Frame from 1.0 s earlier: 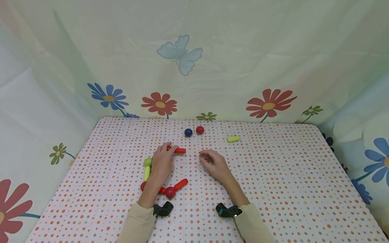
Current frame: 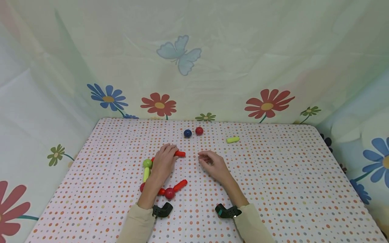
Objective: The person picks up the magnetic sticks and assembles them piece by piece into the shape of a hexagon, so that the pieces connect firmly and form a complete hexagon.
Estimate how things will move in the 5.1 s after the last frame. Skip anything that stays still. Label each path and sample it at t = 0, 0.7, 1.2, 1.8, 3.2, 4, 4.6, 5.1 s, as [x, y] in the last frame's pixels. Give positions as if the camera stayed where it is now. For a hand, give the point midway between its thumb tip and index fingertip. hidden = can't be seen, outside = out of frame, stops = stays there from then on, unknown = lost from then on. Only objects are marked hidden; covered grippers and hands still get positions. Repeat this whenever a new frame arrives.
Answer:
red magnetic ball: [199, 131] [199, 131] [199, 131] [199, 132] [189, 154] [188, 154] [184, 155] [184, 155]
left hand: [187, 153] [187, 154] [186, 152] [186, 152] [185, 152] [195, 154] stops
right hand: [207, 157] [209, 147] [205, 134] [205, 133] [196, 154] [199, 151] [212, 143] [245, 138]

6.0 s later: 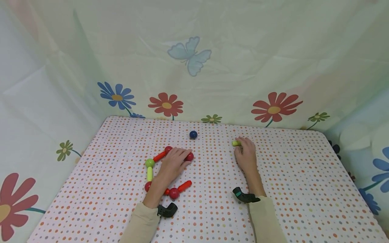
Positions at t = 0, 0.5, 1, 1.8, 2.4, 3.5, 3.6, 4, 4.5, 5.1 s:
red magnetic ball: [190, 157] [190, 156] [190, 156] [189, 156] [187, 155] [182, 152] stops
lime green magnetic stick: [238, 143] [234, 146] [212, 153] [199, 160] [197, 158] [193, 155] stops
dark blue magnetic ball: [193, 135] [193, 135] [193, 135] [193, 135] [193, 135] [197, 138] [199, 140] [204, 153] stops
right hand: [246, 143] [240, 143] [217, 152] [205, 159] [215, 149] [204, 138] [206, 139] [212, 153] stops

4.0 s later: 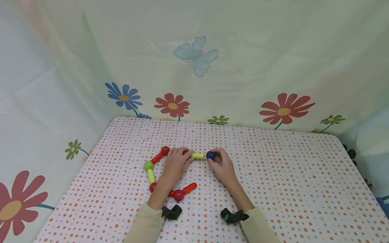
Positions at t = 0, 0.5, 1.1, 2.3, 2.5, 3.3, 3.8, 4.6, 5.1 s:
red and green magnetic stick-and-ball chain: [151, 176] [151, 176] [151, 176] [157, 187] [159, 184] [168, 202] [168, 203] [165, 200] [164, 200]
red magnetic ball: [186, 153] [187, 153] [187, 153] [186, 155] [187, 155] [186, 163] hidden hidden hidden
lime green magnetic stick: [198, 155] [198, 156] [198, 156] [198, 157] [198, 157] [197, 161] [196, 163] [189, 160] [188, 160]
dark blue magnetic ball: [210, 155] [209, 158] [208, 157] [209, 160] [209, 159] [209, 159] [207, 162] [199, 160] [198, 160]
left hand: [202, 156] [203, 156] [203, 156] [178, 151] [177, 152] [179, 166] [201, 164] [195, 160] [194, 160]
right hand: [218, 155] [217, 157] [216, 157] [216, 159] [216, 159] [217, 159] [216, 162] [215, 174] [205, 203]

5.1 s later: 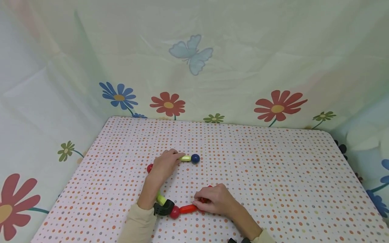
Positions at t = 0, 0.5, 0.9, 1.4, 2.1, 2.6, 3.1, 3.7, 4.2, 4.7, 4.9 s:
red and green magnetic stick-and-ball chain: [162, 200] [173, 203] [190, 201] [191, 200] [191, 201] [190, 201] [190, 199] [195, 180] [195, 178] stops
red magnetic ball: hidden hidden hidden hidden [178, 159] [177, 159] [177, 157] [185, 143] stops
lime green magnetic stick: [185, 159] [177, 155] [174, 155] [178, 156] [186, 157] [187, 159] [188, 156] [195, 143] stops
dark blue magnetic ball: [195, 159] [188, 153] [181, 148] [187, 152] [196, 155] [198, 157] [200, 155] [206, 142] stops
left hand: [191, 158] [181, 159] [180, 158] [185, 158] [193, 159] [191, 158] [179, 172] [187, 155] stops
right hand: [203, 201] [205, 188] [218, 172] [219, 171] [216, 173] [216, 173] [218, 173] [223, 158] [219, 155] [222, 155] [224, 154]

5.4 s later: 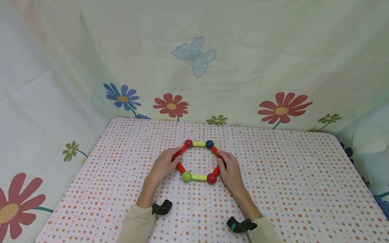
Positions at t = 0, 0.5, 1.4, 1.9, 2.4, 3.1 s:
right hand: [226, 156] [225, 158] [227, 159] [230, 156] [236, 159] [235, 154]

